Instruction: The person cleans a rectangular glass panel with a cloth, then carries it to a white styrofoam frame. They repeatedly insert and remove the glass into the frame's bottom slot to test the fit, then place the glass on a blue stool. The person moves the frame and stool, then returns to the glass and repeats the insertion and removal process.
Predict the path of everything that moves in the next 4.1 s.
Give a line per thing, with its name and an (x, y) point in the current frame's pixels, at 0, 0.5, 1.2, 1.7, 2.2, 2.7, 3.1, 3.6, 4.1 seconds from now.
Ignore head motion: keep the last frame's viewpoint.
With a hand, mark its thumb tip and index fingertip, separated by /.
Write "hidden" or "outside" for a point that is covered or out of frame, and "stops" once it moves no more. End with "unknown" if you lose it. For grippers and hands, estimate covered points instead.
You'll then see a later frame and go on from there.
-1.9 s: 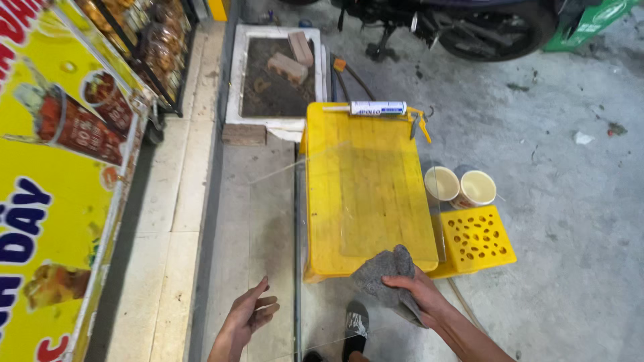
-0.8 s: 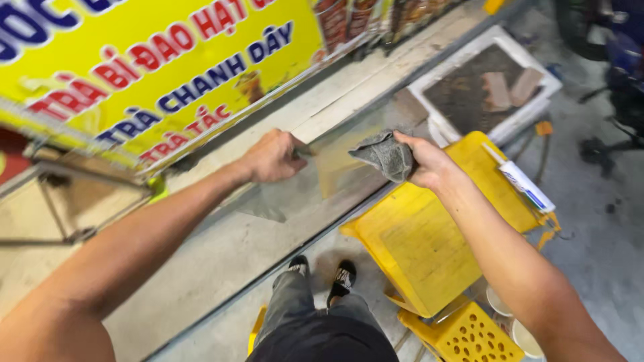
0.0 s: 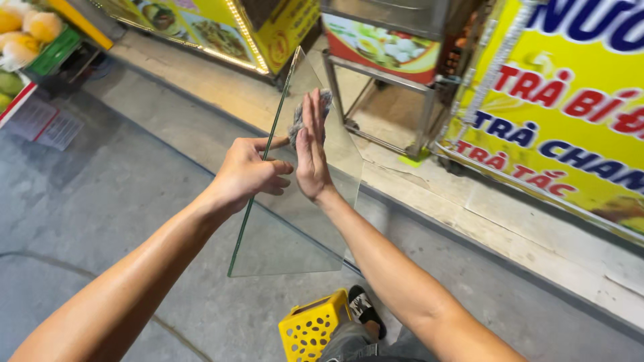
rectangular glass panel: (299, 181) (220, 163) (146, 46) outside outside outside outside outside outside
grey cloth: (308, 116) (239, 98) (190, 15) outside outside outside outside outside outside
left hand: (289, 165)/(293, 138) (153, 104)/(158, 95) outside outside outside outside outside outside outside
right hand: (302, 128)/(308, 91) (257, 106)/(259, 106) (235, 65)/(239, 67) outside/(279, 5) outside outside outside outside outside

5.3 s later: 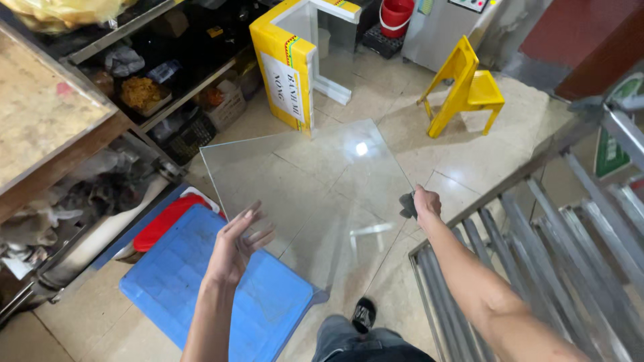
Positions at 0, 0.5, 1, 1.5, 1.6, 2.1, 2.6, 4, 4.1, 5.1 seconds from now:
rectangular glass panel: (317, 206) (314, 99) (267, 33) outside outside (272, 6) (309, 72) (307, 132) (322, 117) (372, 25)
grey cloth: (408, 205) (388, 68) outside outside outside outside hidden hidden hidden hidden
left hand: (248, 214)/(257, 204) (283, 88)/(280, 80) (266, 19)/(246, 14) outside/(247, 5) outside/(250, 4) outside/(274, 15) (340, 94)/(321, 103) (319, 181)/(317, 186) (337, 171)/(334, 172) (360, 57)/(362, 67)
right hand: (417, 185)/(418, 195) (389, 71)/(390, 80) outside outside outside outside/(277, 7) (317, 57)/(300, 65) (317, 95)/(301, 101) (336, 78)/(319, 85) (396, 10)/(382, 13)

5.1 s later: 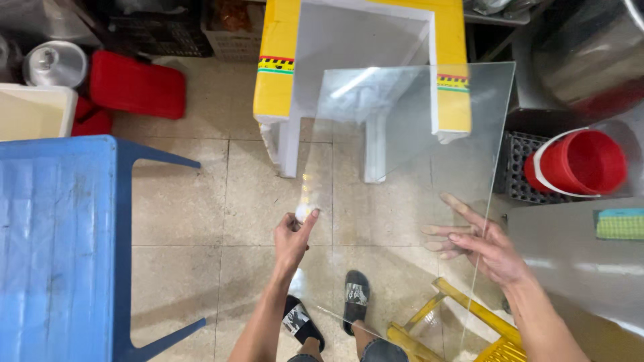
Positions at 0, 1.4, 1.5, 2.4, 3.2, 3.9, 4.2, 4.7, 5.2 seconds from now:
rectangular glass panel: (401, 196) (338, 170) (338, 168) (337, 160) stops
left hand: (319, 212)/(309, 225) (309, 184)/(298, 192) (308, 180)/(299, 187) (310, 168)/(304, 176) (307, 167)/(298, 174) (306, 166)/(297, 173) (307, 166)/(300, 174) (304, 167)/(301, 176) (307, 172)/(302, 183)
right hand: (457, 238)/(449, 199) (366, 188)/(371, 185) (365, 184)/(370, 180) (366, 169)/(377, 163) (365, 172)/(376, 163) (369, 195)/(373, 191) (369, 193)/(369, 192) stops

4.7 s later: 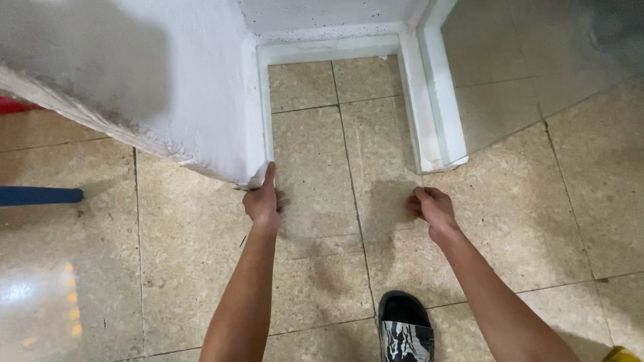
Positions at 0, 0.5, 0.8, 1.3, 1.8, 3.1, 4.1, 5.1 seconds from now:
left hand: (273, 166)/(272, 186) (282, 176)/(277, 200) (282, 193)/(251, 200) (293, 202)/(263, 203) (290, 203)/(272, 202) (293, 208)/(274, 205) (296, 214)/(278, 206) (293, 209)/(278, 207)
right hand: (419, 189)/(414, 192) (418, 189)/(413, 192) (414, 188)/(411, 192) (415, 187)/(411, 190) (418, 179)/(411, 184) (420, 175)/(411, 189) stops

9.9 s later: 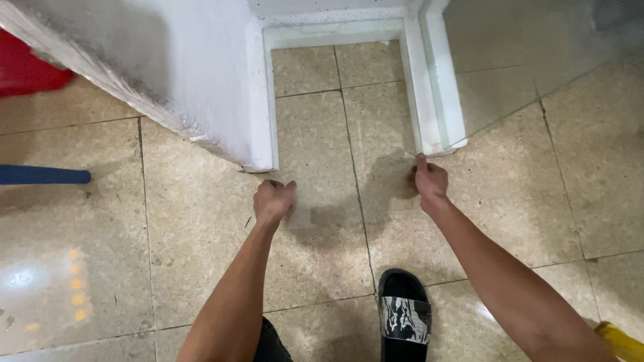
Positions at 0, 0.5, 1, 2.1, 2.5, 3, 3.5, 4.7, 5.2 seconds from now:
left hand: (293, 185)/(281, 191) (291, 186)/(279, 184) (293, 186)/(282, 184) (291, 183)/(280, 185) (291, 184)/(280, 184) (291, 186)/(280, 184) (292, 187)/(281, 184) (291, 186)/(274, 173) (290, 183)/(273, 173)

